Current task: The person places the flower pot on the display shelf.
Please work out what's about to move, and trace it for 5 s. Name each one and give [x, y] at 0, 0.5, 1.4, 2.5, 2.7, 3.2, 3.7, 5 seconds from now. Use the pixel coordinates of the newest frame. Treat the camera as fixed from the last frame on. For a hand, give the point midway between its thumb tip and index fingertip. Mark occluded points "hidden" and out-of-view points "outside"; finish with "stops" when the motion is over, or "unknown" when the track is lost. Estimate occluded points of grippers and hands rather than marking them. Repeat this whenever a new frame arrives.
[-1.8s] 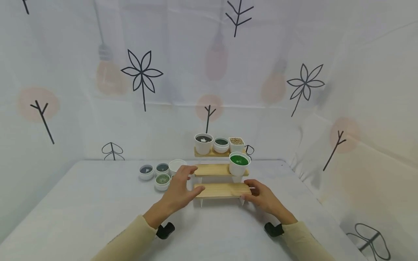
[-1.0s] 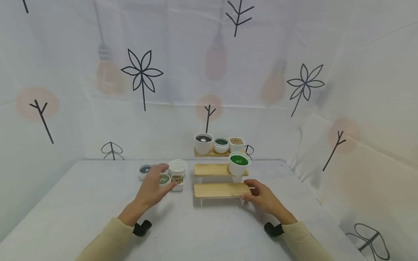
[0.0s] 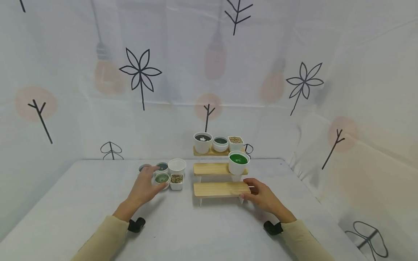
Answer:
round white pot with light green filling: [162, 180] [162, 180] [162, 180] [161, 177] [162, 176] [173, 174] [186, 176] [218, 163]
left hand: [168, 177] [167, 178] [168, 179] [167, 177] [169, 175] [180, 174] [194, 176] [227, 163]

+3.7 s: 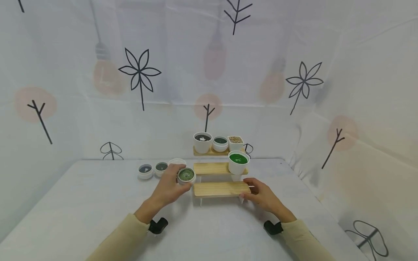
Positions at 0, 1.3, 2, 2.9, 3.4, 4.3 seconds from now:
round white pot with light green filling: [186, 176] [218, 163] stops
left hand: [194, 176] [227, 163] [228, 162] [226, 163] [214, 169] [189, 173]

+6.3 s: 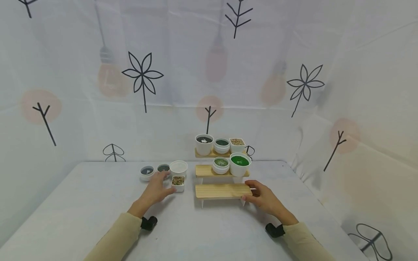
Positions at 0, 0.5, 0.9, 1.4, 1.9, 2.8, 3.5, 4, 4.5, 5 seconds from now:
square white pot with pebbles: [178, 183] [178, 183] [178, 183] [178, 185] [176, 187] [187, 177] [197, 166] [203, 164] stops
left hand: [178, 182] [181, 181] [182, 183] [181, 186] [180, 187] [192, 177] [200, 165] [207, 163] stops

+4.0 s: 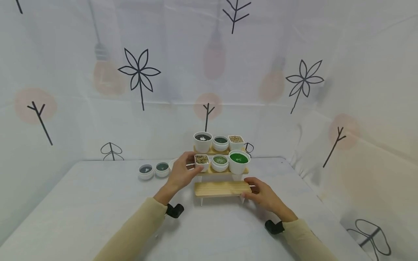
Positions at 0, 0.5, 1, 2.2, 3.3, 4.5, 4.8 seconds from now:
left hand: [206, 161] [207, 161] [204, 163] [176, 168] [159, 165] [151, 171] [151, 171]

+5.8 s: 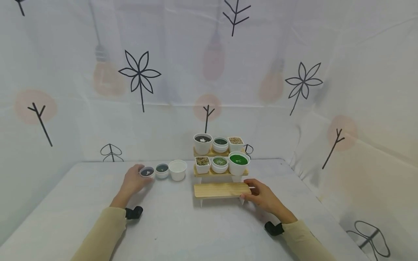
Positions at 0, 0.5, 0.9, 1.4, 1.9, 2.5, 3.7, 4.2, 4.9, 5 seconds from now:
round white pot with black filling and white speck: [147, 173] [157, 172] [173, 175] [187, 181] [205, 185] [228, 186] [236, 184] stops
left hand: [152, 173] [163, 171] [179, 175] [194, 182] [213, 185] [236, 187] [243, 185] [242, 184] [224, 187] [221, 187]

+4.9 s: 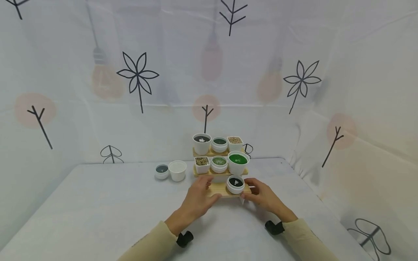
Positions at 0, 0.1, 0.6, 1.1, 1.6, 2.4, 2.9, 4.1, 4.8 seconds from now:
left hand: [223, 187] [221, 186] [203, 174] [191, 169] [176, 167] [170, 168] [168, 168] [167, 172] [169, 174]

